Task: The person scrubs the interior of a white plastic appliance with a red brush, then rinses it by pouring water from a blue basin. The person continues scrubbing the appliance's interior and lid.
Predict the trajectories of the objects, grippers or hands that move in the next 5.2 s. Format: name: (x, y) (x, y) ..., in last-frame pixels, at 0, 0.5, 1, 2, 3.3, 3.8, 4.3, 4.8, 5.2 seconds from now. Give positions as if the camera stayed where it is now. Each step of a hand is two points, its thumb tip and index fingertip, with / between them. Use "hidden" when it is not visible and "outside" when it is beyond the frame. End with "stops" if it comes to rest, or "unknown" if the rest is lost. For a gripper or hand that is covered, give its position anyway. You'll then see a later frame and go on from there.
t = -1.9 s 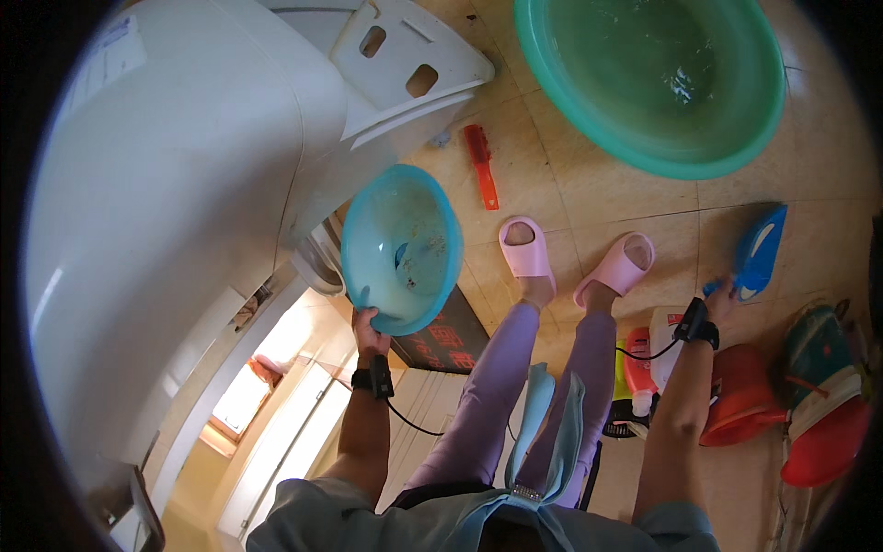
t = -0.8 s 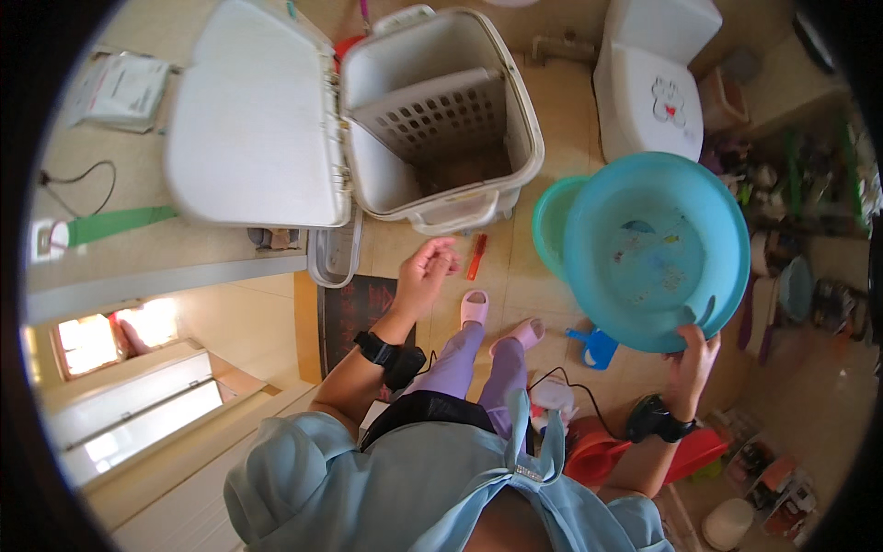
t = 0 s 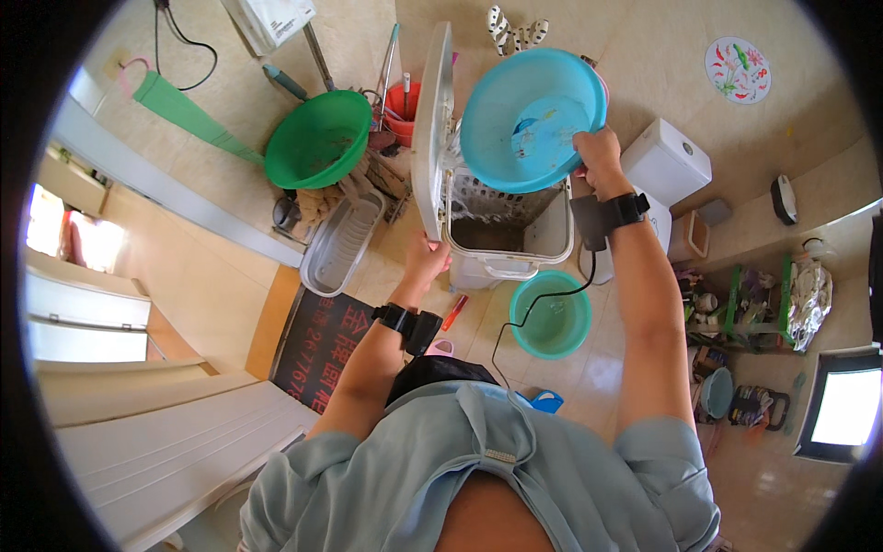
blue plastic basin: (533, 121) (507, 92) (512, 105) (635, 274) (579, 322) (637, 265) (542, 186) (586, 204) (588, 223)
white plastic bin with hinged lid: (508, 210) (509, 209) (501, 208) (471, 183) (437, 191) (494, 188) (504, 205) (491, 184) (489, 183)
left hand: (448, 241)/(445, 241) (445, 247)/(438, 242) (447, 249)/(437, 241) (501, 276)/(504, 251) (493, 282)/(500, 252) (477, 237)/(466, 212) (479, 226)/(466, 200) (477, 219)/(451, 191) (476, 193)/(461, 180)
right hand: (577, 136)/(581, 127) (546, 103)/(570, 90) (539, 116)/(572, 97) (636, 311)/(643, 305) (574, 356)/(573, 354) (672, 320)/(672, 312) (595, 216)/(596, 216) (637, 249)/(638, 250) (641, 272)/(638, 263)

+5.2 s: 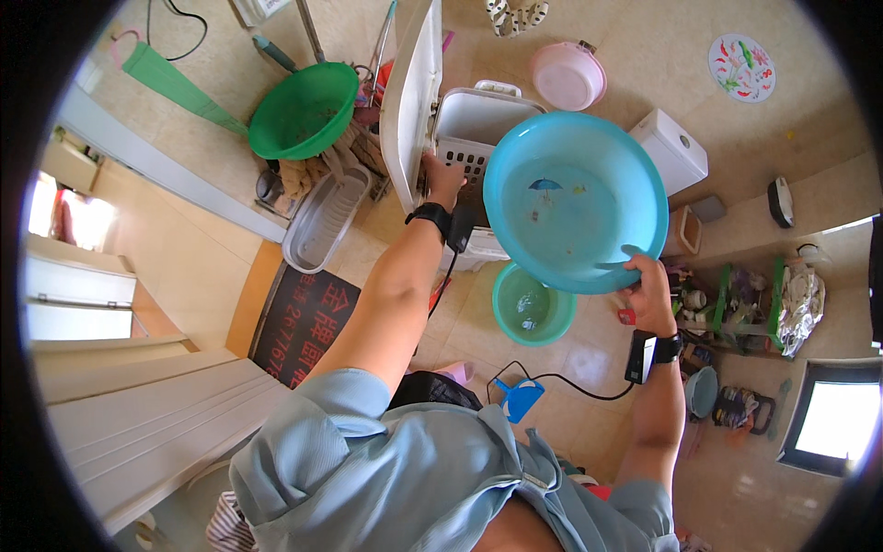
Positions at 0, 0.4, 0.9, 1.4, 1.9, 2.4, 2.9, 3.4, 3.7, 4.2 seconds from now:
blue plastic basin: (575, 203) (587, 199) (580, 200) (579, 202) (527, 136) (539, 109) (528, 86) (516, 34) (554, 70) (517, 56)
white plastic bin with hinged lid: (477, 163) (483, 161) (485, 161) (486, 163) (487, 179) (496, 183) (494, 175) stops
left hand: (460, 169)/(445, 155) (455, 171)/(439, 156) (467, 168)/(440, 141) (476, 167)/(459, 140) (486, 204)/(479, 184) (477, 252)/(470, 219) (473, 251)/(466, 217) (474, 251)/(467, 217) (474, 252)/(467, 217) (457, 194)/(430, 158)
right hand: (630, 258)/(628, 249) (636, 258)/(636, 250) (630, 256)/(631, 250) (629, 256)/(628, 251) (583, 164)/(587, 167) (582, 128)/(586, 131) (568, 95)/(563, 101) (564, 50)/(564, 58) (596, 84)/(593, 86) (599, 55)/(600, 65)

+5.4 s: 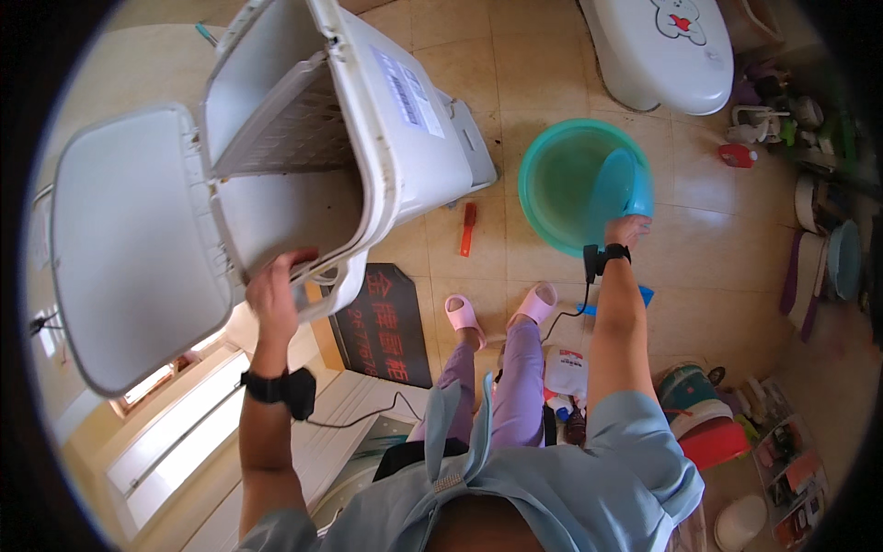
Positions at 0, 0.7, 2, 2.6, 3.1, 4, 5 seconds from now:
blue plastic basin: (620, 197) (627, 206) (104, 222) (317, 318) (352, 351) (549, 219) (695, 322)
white plastic bin with hinged lid: (324, 145) (313, 130) (255, 275) (234, 152) (234, 152) (291, 132) (305, 132)
left hand: (281, 257)/(306, 254) (307, 247)/(326, 242) (113, 335)/(82, 322) (353, 257)/(355, 206) (357, 279)/(368, 259) (255, 290)/(229, 255) (255, 257)/(252, 241)
right hand: (622, 219)/(650, 224) (636, 262)/(632, 264) (87, 203)/(117, 154) (525, 409)/(534, 377) (542, 422)/(539, 398) (713, 326)/(700, 301) (712, 399)/(711, 396)

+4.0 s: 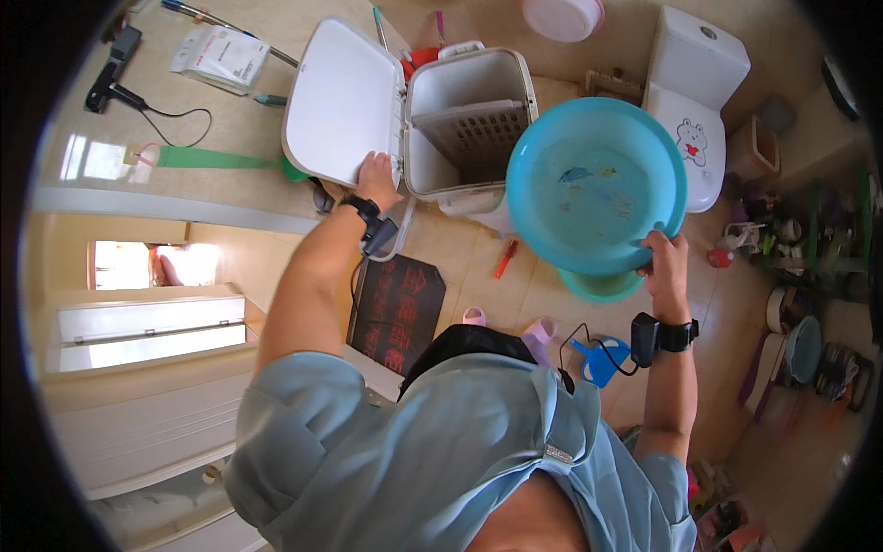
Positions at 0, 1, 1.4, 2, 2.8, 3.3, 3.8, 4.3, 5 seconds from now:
blue plastic basin: (596, 186) (655, 299) (650, 314) (659, 306) (649, 306) (653, 274) (651, 250) (658, 230) (674, 194)
white plastic bin with hinged lid: (466, 127) (472, 131) (475, 130) (475, 130) (476, 130) (478, 132) (488, 139) (485, 143) (481, 137)
left hand: (395, 197)/(386, 169) (408, 178)/(409, 170) (422, 140)/(415, 130) (448, 153)/(447, 145) (437, 152)/(435, 146) (429, 119)/(415, 108) (420, 92)/(420, 91) (414, 82)/(415, 86) (414, 61)/(380, 50)
right hand: (650, 235)/(646, 233) (666, 355)/(665, 356) (658, 371)/(658, 372) (665, 366)/(663, 367) (656, 364)/(656, 362) (667, 337)/(669, 332) (665, 318)/(662, 315) (677, 293)/(676, 289) (699, 251)/(697, 249)

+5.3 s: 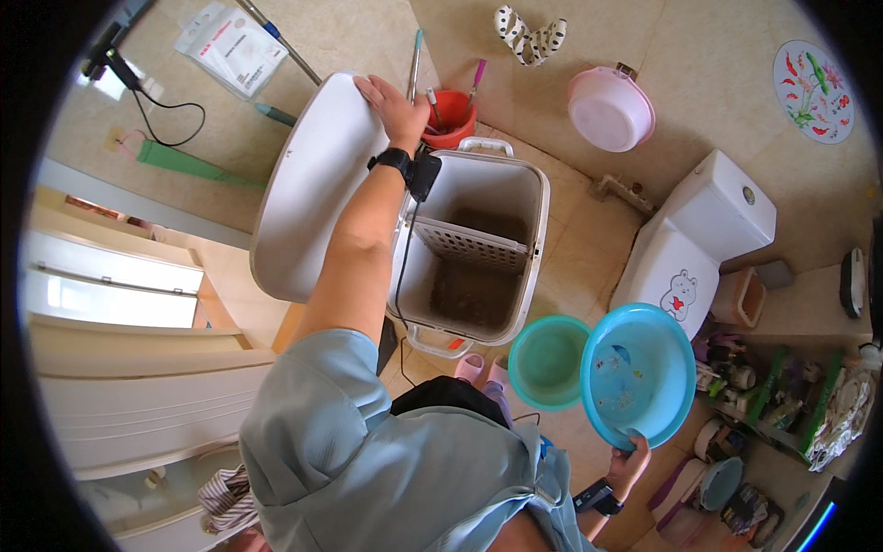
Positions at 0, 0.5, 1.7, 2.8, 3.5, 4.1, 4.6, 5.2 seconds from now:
blue plastic basin: (637, 377) (637, 370) (613, 350) (541, 217) (577, 420) (573, 213) (558, 133) (598, 154)
white plastic bin with hinged lid: (469, 248) (469, 246) (465, 246) (447, 268) (461, 250) (481, 248) stops
left hand: (420, 99)/(375, 82) (424, 113)/(388, 95) (481, 241)/(484, 230) (448, 167)/(459, 153) (498, 329)/(496, 324) (460, 151)/(464, 144) (486, 159)/(480, 148) (561, 217)/(555, 214)
right hand: (637, 436)/(637, 430) (641, 430)/(641, 424) (633, 415)/(634, 410) (611, 275)/(616, 277) (604, 476)/(604, 471) (636, 253)/(636, 256) (611, 134)/(617, 147) (655, 162)/(663, 173)

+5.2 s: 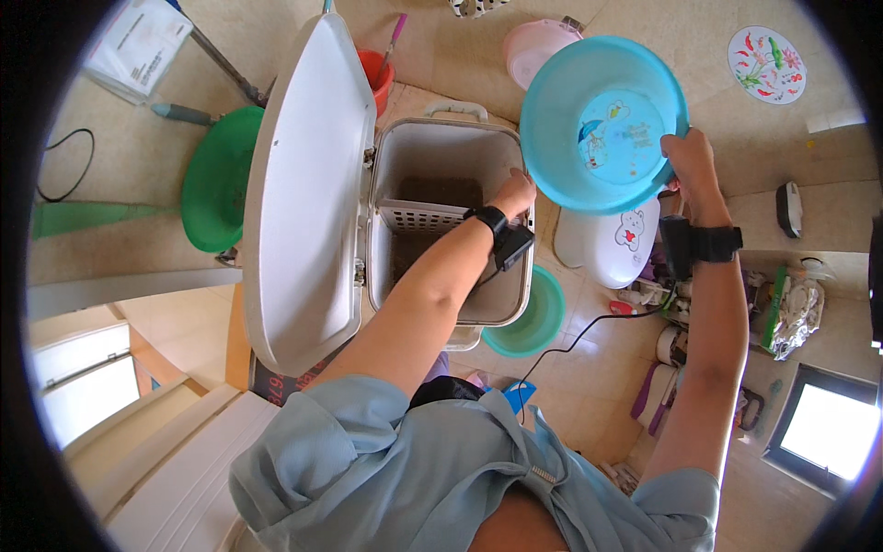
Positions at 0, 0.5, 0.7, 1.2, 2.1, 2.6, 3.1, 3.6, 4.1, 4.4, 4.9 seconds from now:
blue plastic basin: (604, 126) (608, 131) (614, 130) (616, 102) (463, 238) (620, 342) (501, 393) (490, 371) (482, 372) stops
white plastic bin with hinged lid: (450, 221) (451, 220) (452, 220) (449, 226) (440, 294) (453, 235) (445, 248) (415, 227) (392, 205) (404, 198) (458, 240)
red scrub brush: (421, 307) (421, 307) (421, 307) (421, 307) (421, 307) (421, 307) (421, 307) (421, 307) (420, 302) (429, 317) (475, 317)
left hand: (533, 177)/(521, 173) (548, 160)/(544, 158) (538, 152)/(528, 152) (510, 129)/(513, 133) (426, 253)/(427, 255) (441, 285)/(428, 274) (416, 282)/(402, 275) (349, 248)/(336, 243) (308, 270)/(342, 231) (315, 252)/(319, 223) (433, 295)/(409, 291)
right hand: (666, 140)/(667, 148) (680, 158)/(679, 158) (685, 162)/(684, 162) (703, 146)/(702, 150) (571, 290)/(592, 224) (632, 406)/(634, 398) (499, 415)/(495, 416) (467, 385)/(467, 386) (397, 309)/(403, 308) (416, 318)/(415, 322) (461, 322)/(464, 320)

